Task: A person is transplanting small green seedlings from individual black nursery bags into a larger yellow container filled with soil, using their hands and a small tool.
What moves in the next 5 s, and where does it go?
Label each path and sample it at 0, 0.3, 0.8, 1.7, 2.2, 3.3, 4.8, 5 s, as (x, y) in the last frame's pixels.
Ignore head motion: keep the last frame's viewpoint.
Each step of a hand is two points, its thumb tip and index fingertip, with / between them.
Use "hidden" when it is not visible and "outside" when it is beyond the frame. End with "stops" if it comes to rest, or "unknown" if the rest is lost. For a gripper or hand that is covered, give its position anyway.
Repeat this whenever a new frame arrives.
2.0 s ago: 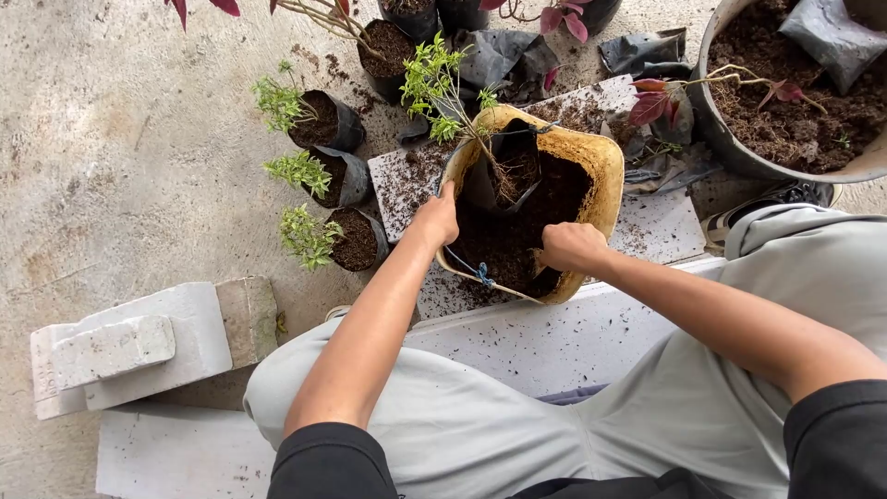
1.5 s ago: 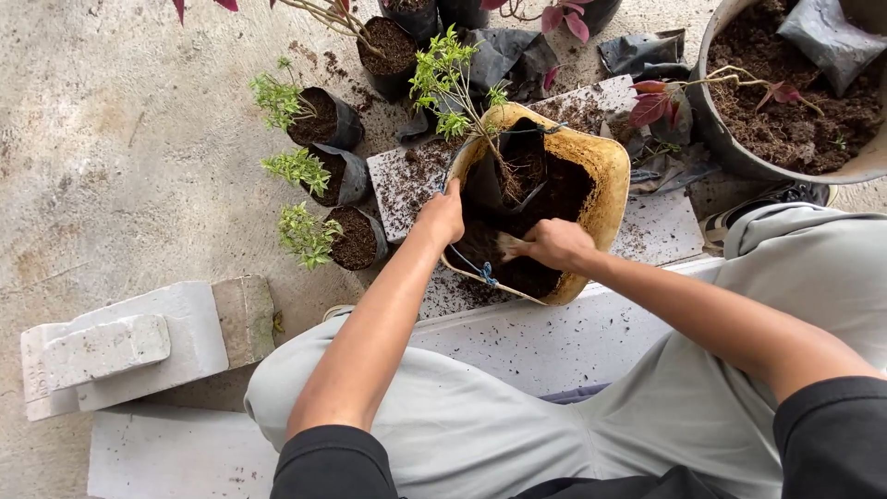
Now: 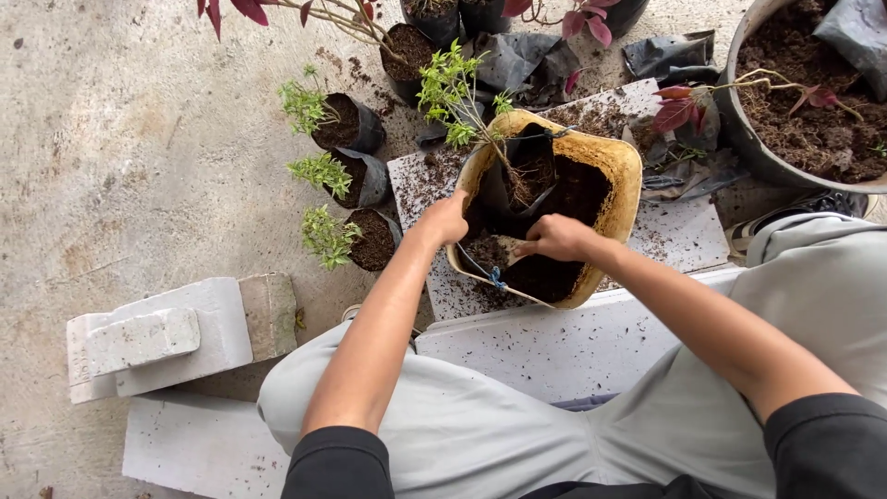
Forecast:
small cream plastic scoop: (507, 249) (526, 230) (562, 223) (579, 166) (547, 186) (556, 164) (578, 172) (595, 166)
green seedling in a black nursery bag: (481, 129) (481, 129) (463, 142) (500, 161) (482, 142) (481, 140) (509, 143) (507, 131)
left hand: (455, 224)/(464, 197) (453, 186)/(461, 187) (490, 156)/(475, 164) (493, 186)/(452, 170) (495, 168)/(479, 209) (495, 166)/(487, 185) (510, 166)/(507, 165) (532, 162)/(516, 148)
right hand: (517, 255)/(533, 257) (548, 234)/(563, 238) (582, 230)/(592, 232) (591, 175)/(606, 188) (569, 210)/(564, 212) (582, 191)/(570, 179) (584, 189)/(586, 180) (615, 187)/(625, 181)

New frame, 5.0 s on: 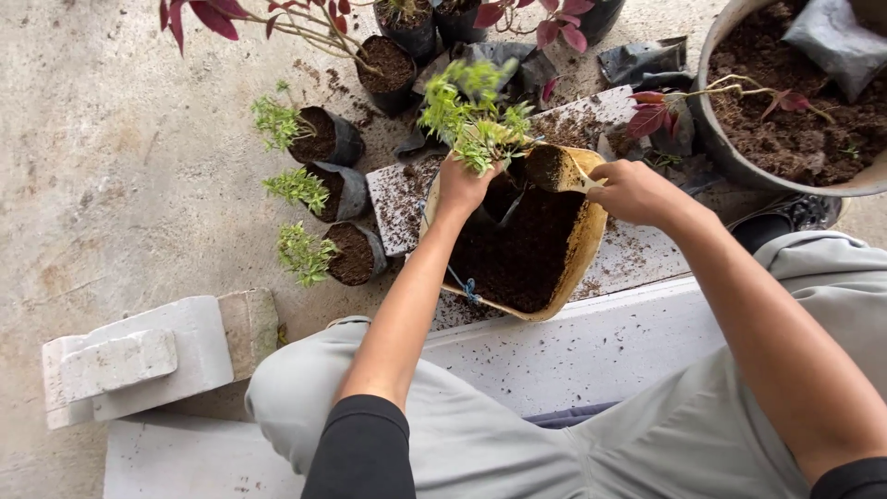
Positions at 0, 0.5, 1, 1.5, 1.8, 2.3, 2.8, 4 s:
small cream plastic scoop: (565, 171) (564, 197) (549, 213) (551, 195) (542, 213) (512, 252) (503, 260) (530, 189)
green seedling in a black nursery bag: (480, 136) (495, 151) (486, 160) (477, 156) (485, 162) (489, 160) (476, 166) (457, 157)
left hand: (506, 166)/(490, 152) (483, 178)/(478, 185) (474, 179)/(465, 182) (465, 182)/(457, 175) (472, 191)/(463, 175) (487, 181)/(479, 168) (471, 188)/(463, 183) (463, 182)/(461, 186)
right hand: (584, 192)/(596, 185) (584, 215)/(591, 211) (571, 226)/(576, 220) (575, 209)/(581, 217) (559, 227)/(565, 239) (523, 257)/(538, 255) (507, 262)/(528, 258) (548, 201)/(551, 210)

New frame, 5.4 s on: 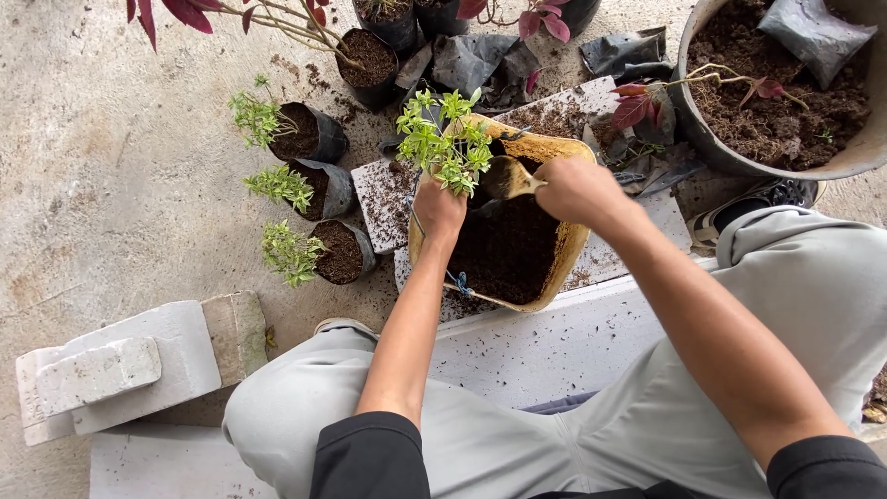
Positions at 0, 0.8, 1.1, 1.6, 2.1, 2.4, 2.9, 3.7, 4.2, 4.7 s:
small cream plastic scoop: (514, 179) (498, 168) (495, 166) (490, 189) (487, 207) (552, 215) (534, 178) (522, 192) (527, 229) (532, 267)
left hand: (467, 181)/(462, 194) (452, 179)/(454, 188) (451, 182)/(453, 189) (449, 175)/(450, 182) (461, 165)/(456, 182) (457, 166)/(453, 176) (464, 173)/(457, 185) (457, 177)/(450, 166) (456, 170)/(450, 166) (465, 165)/(455, 159)
right hand: (545, 193)/(541, 194) (522, 184)/(535, 193) (515, 181)/(527, 190) (519, 191)/(531, 199) (514, 211)/(524, 219) (579, 197)/(592, 203) (553, 204)/(558, 211) (543, 215)/(551, 218) (556, 213)/(569, 224) (537, 261)/(547, 255)

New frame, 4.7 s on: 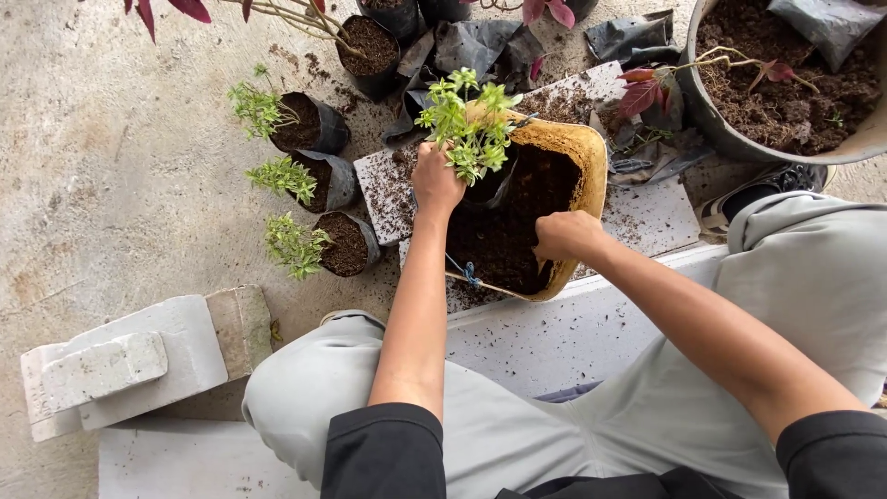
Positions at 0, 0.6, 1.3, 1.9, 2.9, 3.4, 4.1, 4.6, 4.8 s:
small cream plastic scoop: (541, 259) (521, 238) (527, 236) (502, 203) (521, 175) (500, 192) (518, 179) (516, 172) (511, 169)
left hand: (471, 156)/(461, 150) (467, 161)/(456, 154) (468, 162)/(460, 157) (461, 164)/(463, 159) (467, 156)/(462, 150) (462, 157)/(457, 161) stops
right hand: (546, 253)/(556, 247) (535, 240)/(551, 241) (536, 234)/(561, 233) (527, 207)/(535, 220) (544, 190)/(559, 200) (531, 206)/(538, 216) (544, 185)/(561, 203) (534, 188)/(543, 198) (525, 177)/(537, 188)

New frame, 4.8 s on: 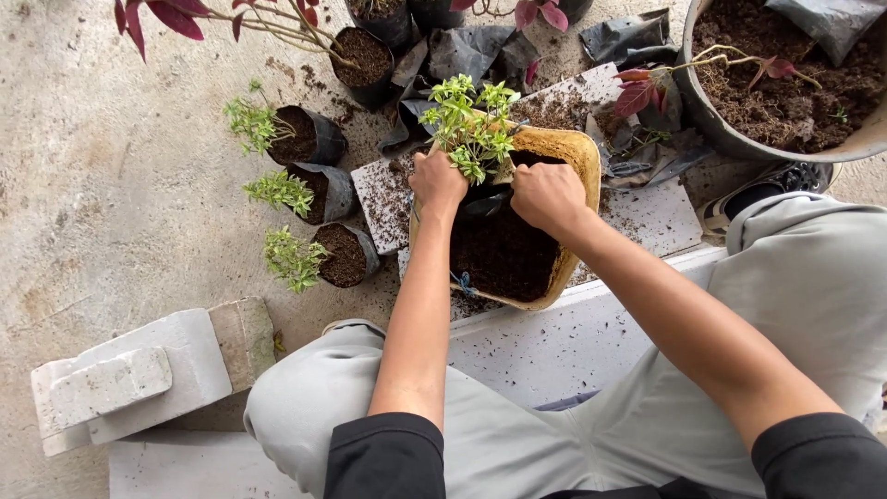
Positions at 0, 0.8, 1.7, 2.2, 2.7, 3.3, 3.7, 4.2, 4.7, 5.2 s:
small cream plastic scoop: (504, 173) (512, 173) hidden hidden (520, 211) stops
green seedling in a black nursery bag: (474, 140) (474, 143) (481, 144) (496, 154) (504, 152) (528, 145) (497, 155) (464, 137) (482, 132) (486, 136)
left hand: (462, 161)/(451, 169) (462, 168)/(454, 165) (462, 177)/(457, 175) (398, 161)/(412, 145) (444, 194)/(439, 168) (462, 185)/(460, 147) (467, 193)/(463, 164) (472, 191)/(461, 169) (465, 178)/(461, 165) (466, 171)/(466, 169)
right hand: (520, 180)/(534, 191) (544, 176)/(556, 187) (501, 178)/(523, 201) (521, 182)/(536, 187) (500, 170)/(512, 164) (551, 158)/(543, 155) (535, 185)/(511, 142) (474, 160)/(494, 149) (476, 163)/(481, 138) (509, 160)/(511, 138)

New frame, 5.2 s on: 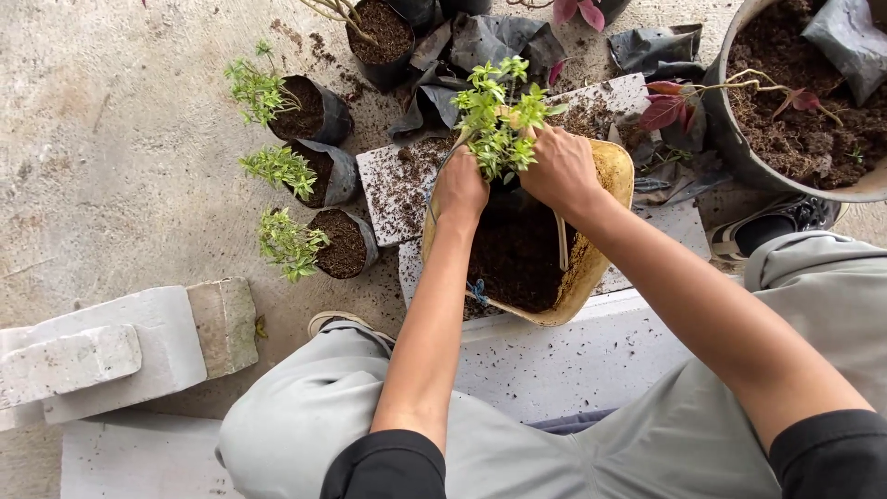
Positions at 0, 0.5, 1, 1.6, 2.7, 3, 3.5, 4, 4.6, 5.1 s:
small cream plastic scoop: (561, 236) (561, 236) (561, 236) (561, 236) (561, 236) (561, 236) (561, 236) (559, 198) (567, 202) (518, 235)
green seedling in a black nursery bag: (500, 133) (507, 174) (508, 133) (498, 135) (509, 143) (511, 164) (508, 124) (505, 122) (520, 117) (514, 122)
left hand: (474, 166)/(473, 165) (483, 164)/(484, 158) (462, 181)/(475, 149) (461, 177)/(468, 153) (477, 169)/(476, 142) (448, 152)/(454, 112) (510, 165)/(513, 151) (482, 129)/(494, 109) (500, 139)/(508, 126) (500, 144)/(499, 126)
right hand: (523, 160)/(527, 138) (512, 186)/(515, 171) (509, 162)/(511, 141) (496, 161)/(504, 147) (512, 177)/(515, 132) (563, 163)/(575, 123) (575, 190)/(584, 193) (561, 199)/(543, 180) (587, 199)/(594, 186) (546, 220)/(548, 235)

